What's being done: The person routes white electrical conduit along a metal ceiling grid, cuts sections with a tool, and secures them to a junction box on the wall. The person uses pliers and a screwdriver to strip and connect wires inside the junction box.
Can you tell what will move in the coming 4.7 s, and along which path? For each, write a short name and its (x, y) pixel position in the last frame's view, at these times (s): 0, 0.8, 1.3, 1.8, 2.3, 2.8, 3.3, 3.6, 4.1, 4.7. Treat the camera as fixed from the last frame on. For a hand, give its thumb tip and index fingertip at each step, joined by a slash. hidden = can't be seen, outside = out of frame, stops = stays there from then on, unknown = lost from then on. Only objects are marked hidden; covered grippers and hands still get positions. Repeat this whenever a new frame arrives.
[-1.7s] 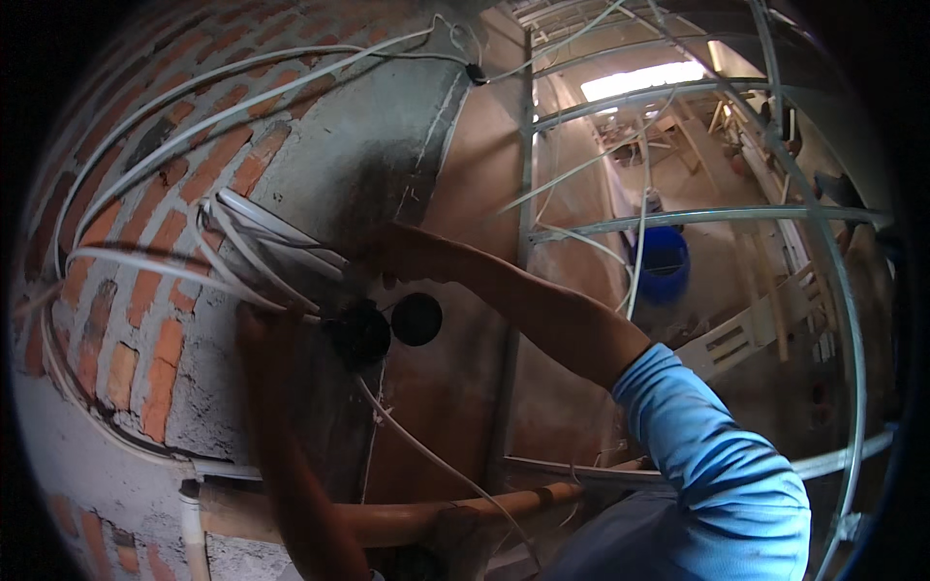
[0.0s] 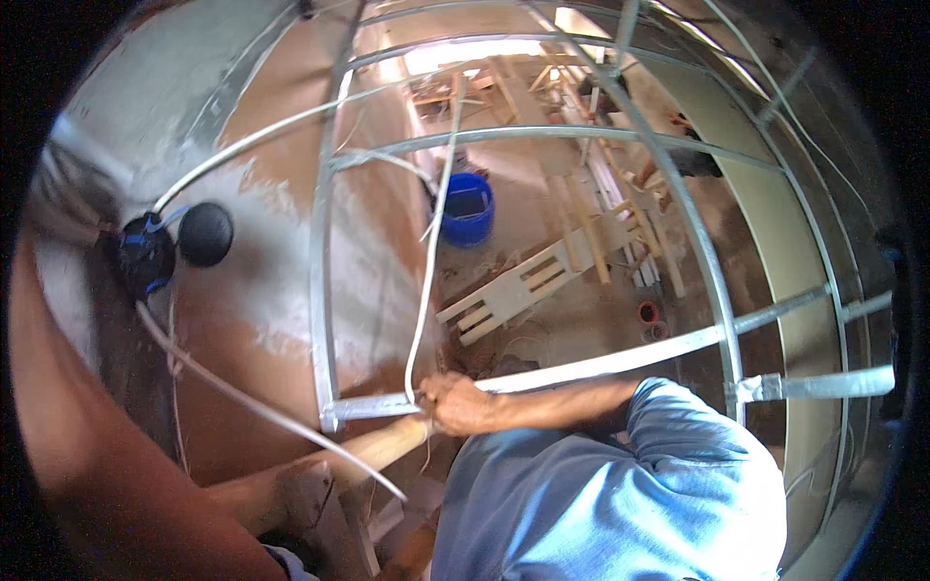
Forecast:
long white cable: (430, 269) (435, 223) (442, 235) (451, 217) (436, 238) (420, 228) (432, 252) (424, 233) (444, 171) (439, 211)
shorter white cable: (395, 161) (395, 161) (395, 161) (395, 161) (395, 161) (395, 161) (395, 161) (395, 161) (386, 172) (363, 252)
right hand: (436, 418)/(422, 401) (438, 371)/(417, 377) (480, 360)/(497, 350) (484, 343)/(490, 336) (494, 380)/(493, 381) (472, 411)/(466, 412) (398, 200)/(399, 196) (390, 198)/(401, 183) (410, 205)/(419, 198) (369, 295)/(365, 289)

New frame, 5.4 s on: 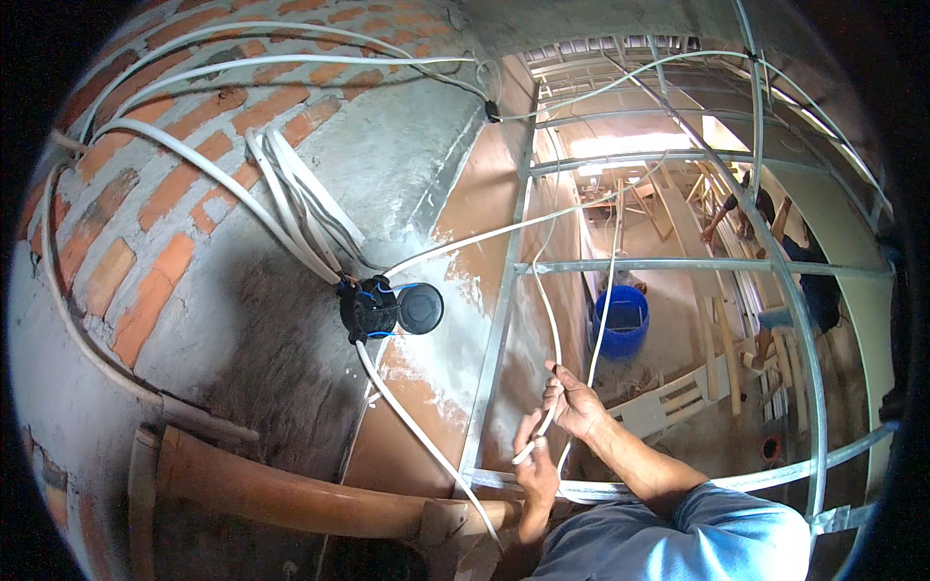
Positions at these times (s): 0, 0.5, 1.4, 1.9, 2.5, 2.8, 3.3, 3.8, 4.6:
shorter white cable: (557, 346) (525, 343) (523, 386) (521, 365) (531, 328) (545, 321) (538, 319) (530, 315) (525, 319)
orange and grey pliers: hidden hidden hidden (459, 499) (650, 395) (642, 368) (644, 354) (639, 393) (626, 357)
left hand: (545, 438)/(535, 418) (589, 426)/(590, 402) (569, 416)/(558, 392) (536, 401)/(525, 381) (602, 331)/(604, 330) (616, 336)/(624, 331) (609, 334)/(613, 327) (610, 331)/(610, 329) (602, 334)/(604, 330)
right hand: (564, 364)/(549, 362) (551, 370)/(543, 355) outside (522, 511)/(475, 482) (643, 398)/(636, 384) (637, 385)/(631, 360) (644, 354)/(643, 346) (627, 400)/(626, 392) (629, 388)/(635, 361)

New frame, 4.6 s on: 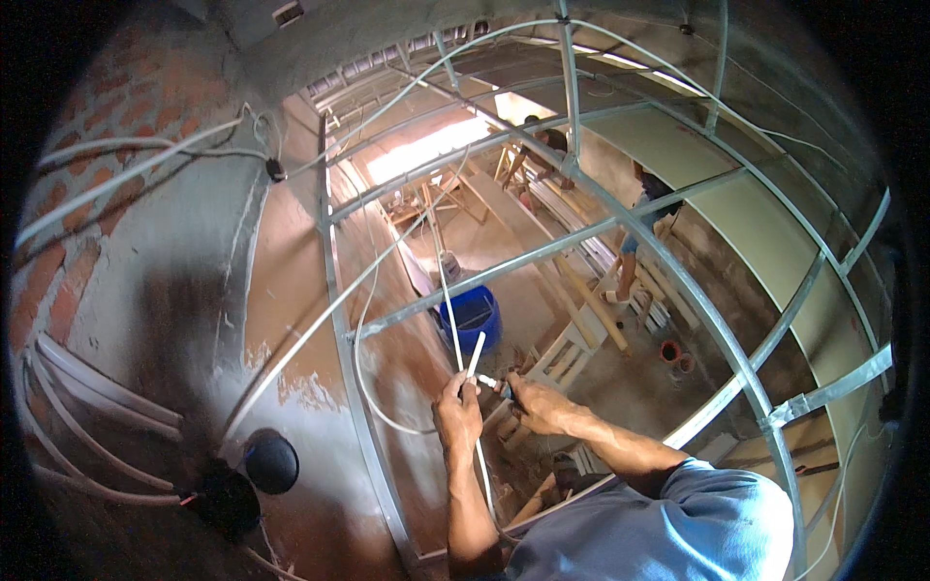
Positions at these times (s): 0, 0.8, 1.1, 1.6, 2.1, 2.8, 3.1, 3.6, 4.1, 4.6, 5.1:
shorter white cable: (382, 417) (378, 408) (375, 410) (369, 418) (362, 418) (361, 417) (359, 415) (369, 422) stops
orange and grey pliers: (503, 388) (502, 392) (495, 386) (546, 178) (542, 132) (552, 124) (556, 132) (486, 364) (469, 390) (475, 393) (483, 388)
left hand: (469, 381)/(468, 374) (472, 383)/(469, 370) (463, 377)/(456, 362) (444, 390)/(435, 378) (432, 401)/(425, 391) (430, 401)/(422, 391) (432, 399)/(424, 390) (431, 386)/(426, 378) (436, 390)/(431, 380) (443, 391)/(440, 381) (449, 389)/(445, 379)
right hand: (521, 415)/(514, 388) (509, 407)/(510, 390) (508, 402)/(499, 379) (535, 177)/(534, 172) (530, 114)/(529, 114) (539, 108)/(536, 111) (544, 115)/(541, 117) (501, 389)/(480, 361) (493, 410)/(475, 381) (500, 416)/(482, 380) (504, 414)/(489, 383)

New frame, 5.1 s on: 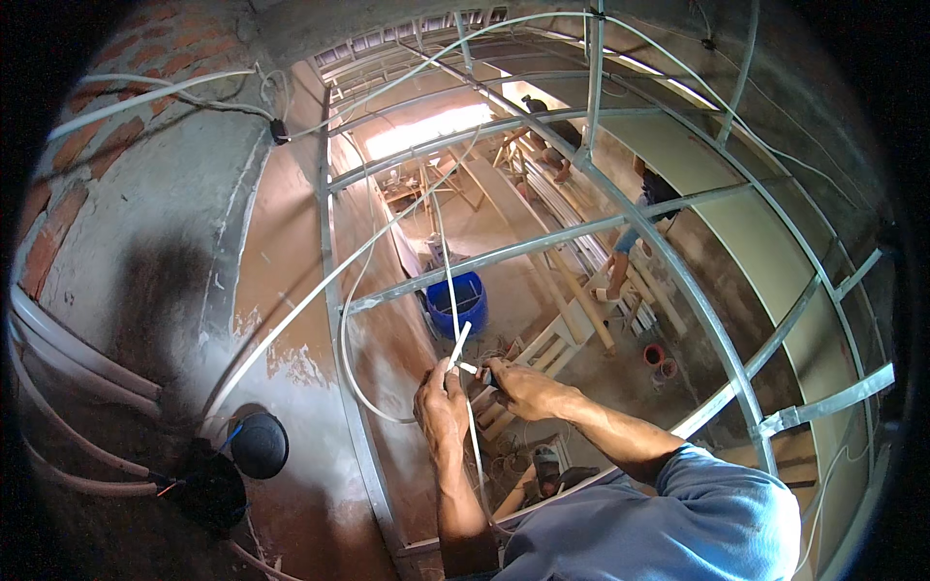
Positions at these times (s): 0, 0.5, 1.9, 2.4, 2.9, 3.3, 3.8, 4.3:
shorter white cable: (365, 401) (359, 315) (366, 386) (362, 402) (369, 400) (373, 401) (365, 396) (360, 393)
orange and grey pliers: (484, 373) (466, 373) (499, 384) (564, 305) (585, 299) (501, 366) (494, 373) (491, 373)
left hand: (450, 372)/(446, 361) (441, 371)/(438, 362) (473, 376)/(470, 367) (456, 382)/(453, 374) (462, 371)/(458, 361) stops
right hand: (504, 401)/(491, 368) (482, 395)/(475, 373) (516, 408)/(505, 382) (557, 325)/(551, 298) (575, 316)/(570, 287) (520, 394)/(504, 358) (511, 393)/(500, 373) (507, 405)/(500, 372)

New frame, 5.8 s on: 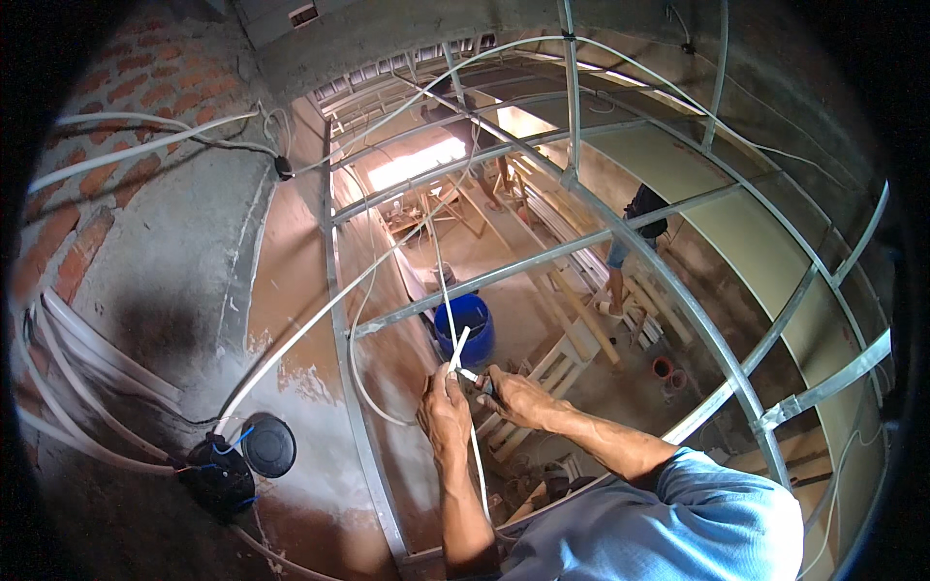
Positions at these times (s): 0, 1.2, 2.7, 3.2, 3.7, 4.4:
shorter white cable: (371, 404) (368, 392) (408, 329) (408, 334) (409, 341) (405, 346)
orange and grey pliers: (482, 382) (472, 372) (435, 359) (435, 374) (434, 375) (437, 384)
left hand: (450, 376)/(446, 364) (443, 367)/(439, 352) (403, 357)/(398, 351) (402, 364)/(398, 356) (406, 371)/(401, 363) (410, 376)/(405, 369)
right hand: (482, 397)/(491, 382) (492, 393)/(482, 370) (460, 374)/(449, 356) (442, 388)/(445, 373) (443, 385)/(447, 373) (440, 402)/(448, 387)

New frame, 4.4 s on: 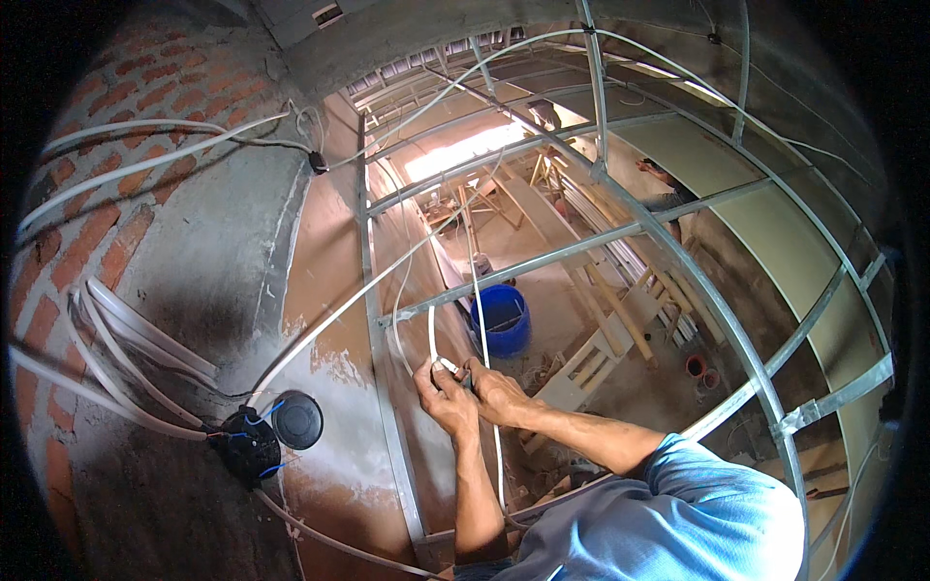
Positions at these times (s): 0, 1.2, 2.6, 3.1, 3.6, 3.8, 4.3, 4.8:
shorter white cable: (432, 337) (399, 377) (419, 364) (417, 368) (413, 370) (414, 371) (428, 369) (391, 388)
orange and grey pliers: (462, 375) (498, 381) (474, 403) (466, 406) (465, 407) (465, 408) (474, 408) (492, 451)
left hand: (436, 366)/(431, 359) (458, 402)/(451, 387) (446, 412)/(440, 406) (435, 414)/(434, 409) (428, 415)/(429, 408) (427, 414)/(429, 408) (435, 414)/(442, 406) (420, 416)/(426, 409)
right hand: (464, 392)/(472, 378) (506, 390)/(505, 372) (480, 407)/(483, 393) (474, 414)/(475, 398) (480, 413)/(471, 399) (478, 414)/(471, 401) (479, 421)/(481, 401) (489, 478)/(481, 466)

